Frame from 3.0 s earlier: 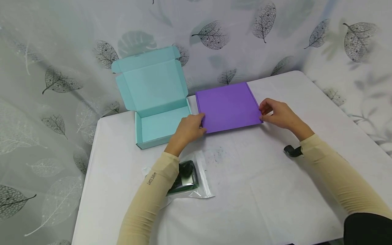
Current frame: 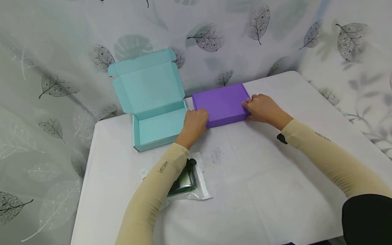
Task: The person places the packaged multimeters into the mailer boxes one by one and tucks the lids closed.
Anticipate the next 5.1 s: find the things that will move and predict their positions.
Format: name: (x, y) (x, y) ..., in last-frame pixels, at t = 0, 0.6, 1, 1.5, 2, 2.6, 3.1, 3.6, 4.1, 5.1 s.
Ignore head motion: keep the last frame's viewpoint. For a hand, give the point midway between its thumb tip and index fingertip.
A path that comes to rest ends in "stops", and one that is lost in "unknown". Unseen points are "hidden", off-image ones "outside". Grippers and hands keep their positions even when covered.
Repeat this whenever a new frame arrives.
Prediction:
multimeter in clear plastic bag: (181, 181) (181, 181) (181, 181) (181, 181) (181, 181) (181, 181) (174, 182) (173, 182) (175, 184) (177, 183)
left hand: (206, 122) (208, 123) (205, 123) (195, 126) (177, 137) (142, 127) (136, 130) (138, 133) stops
right hand: (247, 112) (248, 111) (248, 111) (235, 113) (209, 137) (186, 173) (180, 182) (176, 184) (176, 183) (179, 177)

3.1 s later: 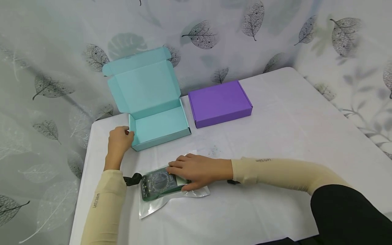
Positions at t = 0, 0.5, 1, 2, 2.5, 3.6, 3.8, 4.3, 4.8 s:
multimeter in clear plastic bag: (167, 181) (167, 181) (168, 183) (169, 181) (162, 158) (152, 129) (151, 127) (148, 119) (149, 115)
right hand: (176, 181) (173, 183) (172, 181) (175, 175) (168, 155) (157, 128) (156, 125) (154, 117) (154, 114)

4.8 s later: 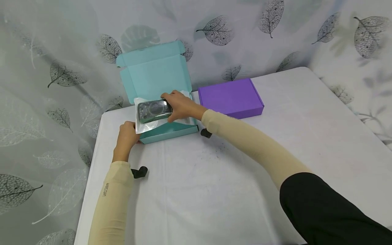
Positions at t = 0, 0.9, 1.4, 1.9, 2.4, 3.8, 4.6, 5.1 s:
teal mailer box: (160, 97) (160, 97) (160, 97) (160, 97) (160, 97) (163, 104) stops
multimeter in clear plastic bag: (160, 110) (166, 113) (169, 118) stops
left hand: (143, 128) (143, 125) (143, 125) (143, 125) (143, 126) (133, 98) (133, 101) (128, 99)
right hand: (165, 109) (171, 112) (172, 116) (171, 118) (174, 102) (189, 76) (186, 73) (185, 72)

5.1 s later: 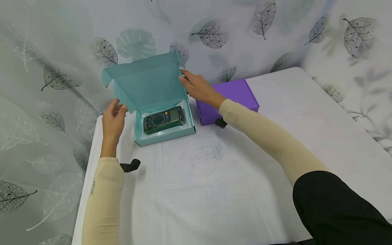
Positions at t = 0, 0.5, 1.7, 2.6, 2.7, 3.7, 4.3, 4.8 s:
left hand: (124, 101) (122, 103) (124, 105) (118, 105) (117, 104) (118, 113) (122, 111) (123, 114)
right hand: (180, 73) (179, 77) (180, 84) (183, 91) (183, 91) (182, 102) (185, 104) (190, 105)

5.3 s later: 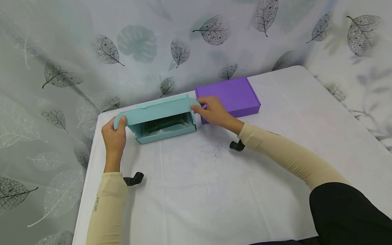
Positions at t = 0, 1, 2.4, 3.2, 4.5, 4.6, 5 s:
left hand: (127, 119) (132, 127) (135, 134) (137, 137) (138, 140) stops
right hand: (194, 109) (198, 119) (200, 127) (202, 130) (200, 134) (198, 134) (195, 132)

